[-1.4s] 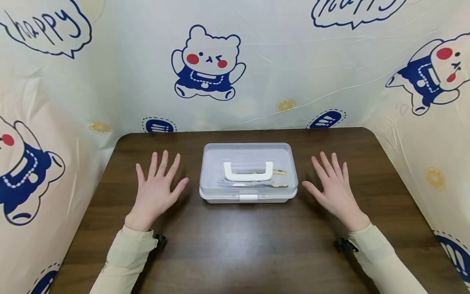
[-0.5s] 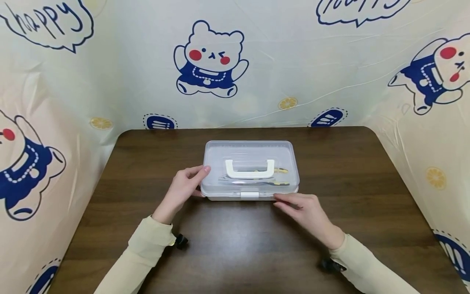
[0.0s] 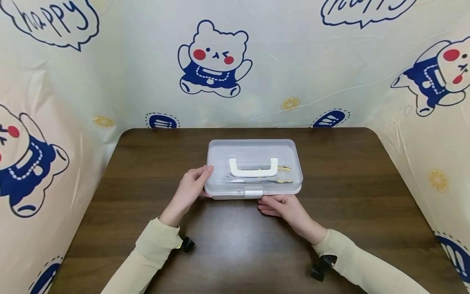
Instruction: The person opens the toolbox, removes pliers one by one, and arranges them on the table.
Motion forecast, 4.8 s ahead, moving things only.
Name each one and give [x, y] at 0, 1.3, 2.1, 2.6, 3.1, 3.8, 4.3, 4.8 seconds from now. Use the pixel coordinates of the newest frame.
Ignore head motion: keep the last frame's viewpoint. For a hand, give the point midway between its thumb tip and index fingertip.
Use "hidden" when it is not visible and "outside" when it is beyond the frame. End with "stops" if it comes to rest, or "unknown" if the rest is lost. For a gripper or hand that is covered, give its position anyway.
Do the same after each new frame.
left hand: [204, 167] [204, 166] [204, 166] [203, 170] [203, 170] [204, 181] [203, 179] [199, 170]
right hand: [254, 201] [252, 201] [249, 208] [274, 210] [295, 189] [290, 181] [292, 181] [296, 173]

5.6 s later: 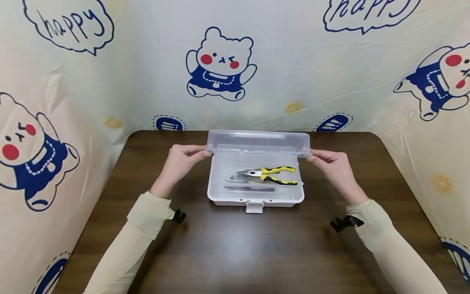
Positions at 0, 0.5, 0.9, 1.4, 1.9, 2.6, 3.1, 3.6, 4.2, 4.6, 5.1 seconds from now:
white plastic toolbox with clear lid: [257, 169] [257, 165] [257, 162] [257, 159] [256, 159] [256, 161] stops
left hand: [203, 150] [204, 135] [204, 127] [206, 124] [208, 129] [209, 133] [209, 138] [210, 142] [210, 146] [206, 161] [207, 174]
right hand: [301, 154] [300, 140] [299, 132] [296, 127] [292, 130] [290, 133] [286, 137] [286, 142] [286, 142] [290, 145] [295, 143]

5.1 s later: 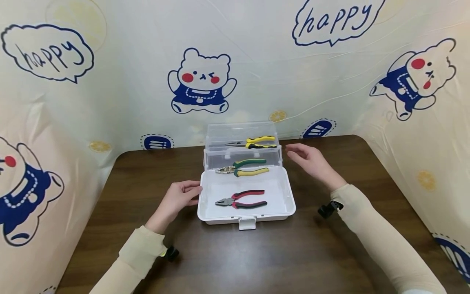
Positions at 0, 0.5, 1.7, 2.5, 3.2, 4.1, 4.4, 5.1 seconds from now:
yellow and black needle-nose pliers: [250, 143] [250, 143] [251, 142] [259, 136] [292, 147] [341, 168] [353, 169] [357, 169]
right hand: [280, 151] [264, 139] [246, 144] [255, 138] [290, 150] [337, 169] [350, 171] [354, 171]

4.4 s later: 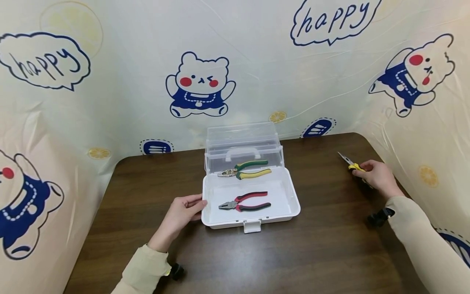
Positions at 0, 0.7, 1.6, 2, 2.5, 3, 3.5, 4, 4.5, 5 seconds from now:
right hand: [351, 170] [355, 169] [351, 163] [335, 161] [311, 159] [287, 158] [255, 166] [242, 170] stops

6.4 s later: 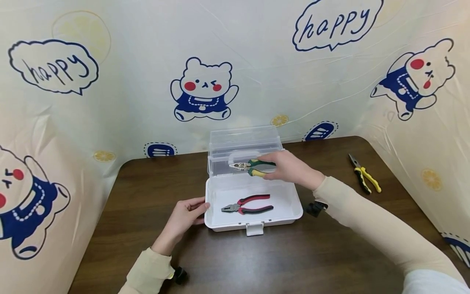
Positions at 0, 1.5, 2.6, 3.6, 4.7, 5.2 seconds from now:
green and yellow pliers: [253, 167] [334, 178] [336, 174] stops
right hand: [254, 170] [329, 180] [330, 179] [334, 176] [287, 178] [255, 194]

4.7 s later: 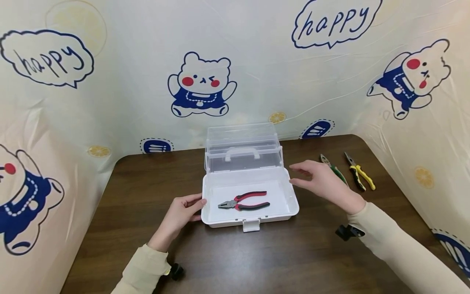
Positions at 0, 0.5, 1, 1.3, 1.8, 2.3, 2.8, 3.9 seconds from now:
red and black pliers: [242, 202] [242, 202] [242, 202] [243, 202] [243, 202] [243, 205] [248, 204] [304, 179]
right hand: [284, 176] [252, 191] [243, 205] [243, 204] [242, 202] [243, 207] [249, 206] [306, 185]

